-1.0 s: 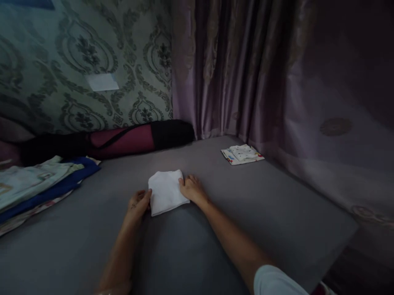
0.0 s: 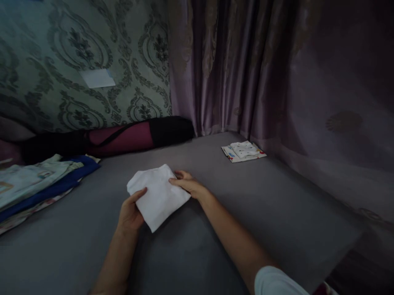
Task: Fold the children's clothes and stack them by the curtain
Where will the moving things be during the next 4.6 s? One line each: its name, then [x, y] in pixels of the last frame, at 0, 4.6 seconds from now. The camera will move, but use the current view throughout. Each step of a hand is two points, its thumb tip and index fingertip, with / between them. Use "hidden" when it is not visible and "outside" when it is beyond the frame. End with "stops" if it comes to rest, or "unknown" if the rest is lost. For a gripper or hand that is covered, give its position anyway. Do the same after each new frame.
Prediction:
right hand: [168, 181]/[172, 174] [172, 187]/[173, 180]

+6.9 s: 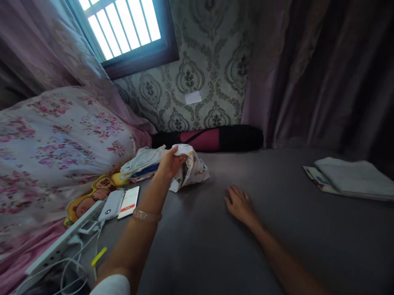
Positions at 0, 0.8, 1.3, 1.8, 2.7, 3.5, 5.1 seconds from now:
lion-print long-sleeve child's shirt: [190, 167] [201, 180] [210, 182] [221, 190] [224, 204] [225, 201] [221, 201]
left hand: [179, 147]/[184, 147] [226, 171]/[232, 174] [222, 191]/[217, 174] [207, 183]/[209, 181] [202, 186]/[202, 185] [202, 185]/[207, 186] [204, 187]/[205, 189]
right hand: [227, 196]/[225, 189] [225, 186]/[223, 182] [228, 182]/[225, 178] [238, 181]/[234, 182] [246, 199]/[235, 181] [250, 190]/[243, 180] [243, 173]/[250, 184]

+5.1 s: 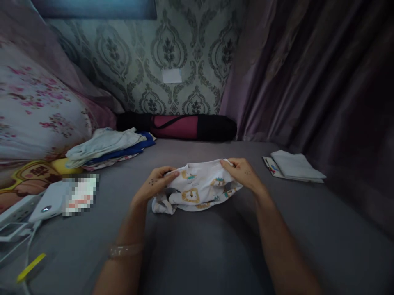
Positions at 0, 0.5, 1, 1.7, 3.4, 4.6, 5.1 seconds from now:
lion-print long-sleeve child's shirt: [197, 186] [198, 165] [201, 160] [205, 144] [205, 135] [203, 145] [209, 143]
left hand: [180, 173]/[180, 175] [167, 134]/[170, 135] [170, 124]/[170, 125] [179, 106]/[178, 109] [178, 109]/[177, 112] [169, 102]/[171, 103] [165, 102]/[168, 101]
right hand: [220, 159]/[224, 170] [234, 143]/[231, 144] [239, 124]/[234, 125] [237, 112]/[235, 117] [242, 116]/[241, 118] [249, 107]/[246, 108] [252, 112]/[259, 114]

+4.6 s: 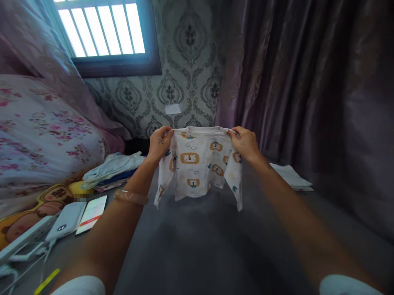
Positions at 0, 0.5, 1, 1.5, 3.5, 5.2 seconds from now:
lion-print long-sleeve child's shirt: [199, 161] [202, 160] [201, 180] [203, 213] [195, 200] [202, 204]
left hand: [172, 132]/[174, 132] [170, 132]/[171, 131] [155, 142]/[157, 136] [177, 173]/[178, 174] [223, 216]/[226, 207] [212, 177]/[215, 178]
right hand: [229, 132]/[228, 132] [230, 135]/[237, 136] [237, 144]/[245, 148] [220, 174]/[224, 176] [246, 194]/[253, 202] [267, 194]/[267, 193]

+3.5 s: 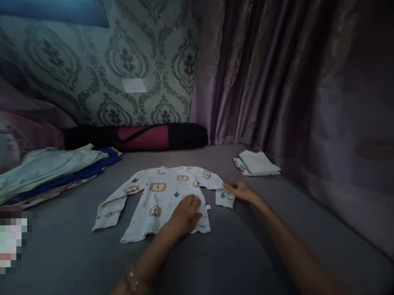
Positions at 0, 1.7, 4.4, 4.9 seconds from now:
lion-print long-sleeve child's shirt: [169, 199] [177, 201] [172, 200] [171, 199]
left hand: [200, 214]/[204, 203] [189, 169]/[193, 170] [114, 205]/[108, 205] [94, 190]/[100, 186]
right hand: [224, 184]/[231, 191] [244, 181]/[243, 180] [166, 175]/[162, 174] [152, 175]/[151, 172]

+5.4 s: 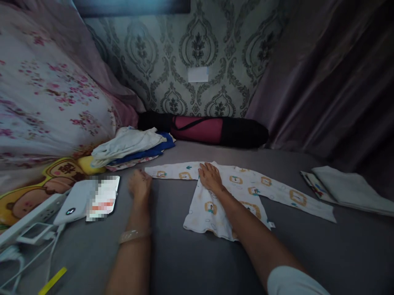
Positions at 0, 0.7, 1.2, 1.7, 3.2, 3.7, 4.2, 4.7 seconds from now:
left hand: [147, 173]/[143, 172] [151, 161]/[148, 160] [152, 163]/[147, 159] unknown
right hand: [200, 170]/[200, 164] [199, 171]/[200, 164] [199, 172]/[200, 164] [199, 172]/[198, 165] [192, 172]/[193, 163] [192, 172]/[192, 163] [192, 171]/[193, 163] [213, 164]/[211, 158]

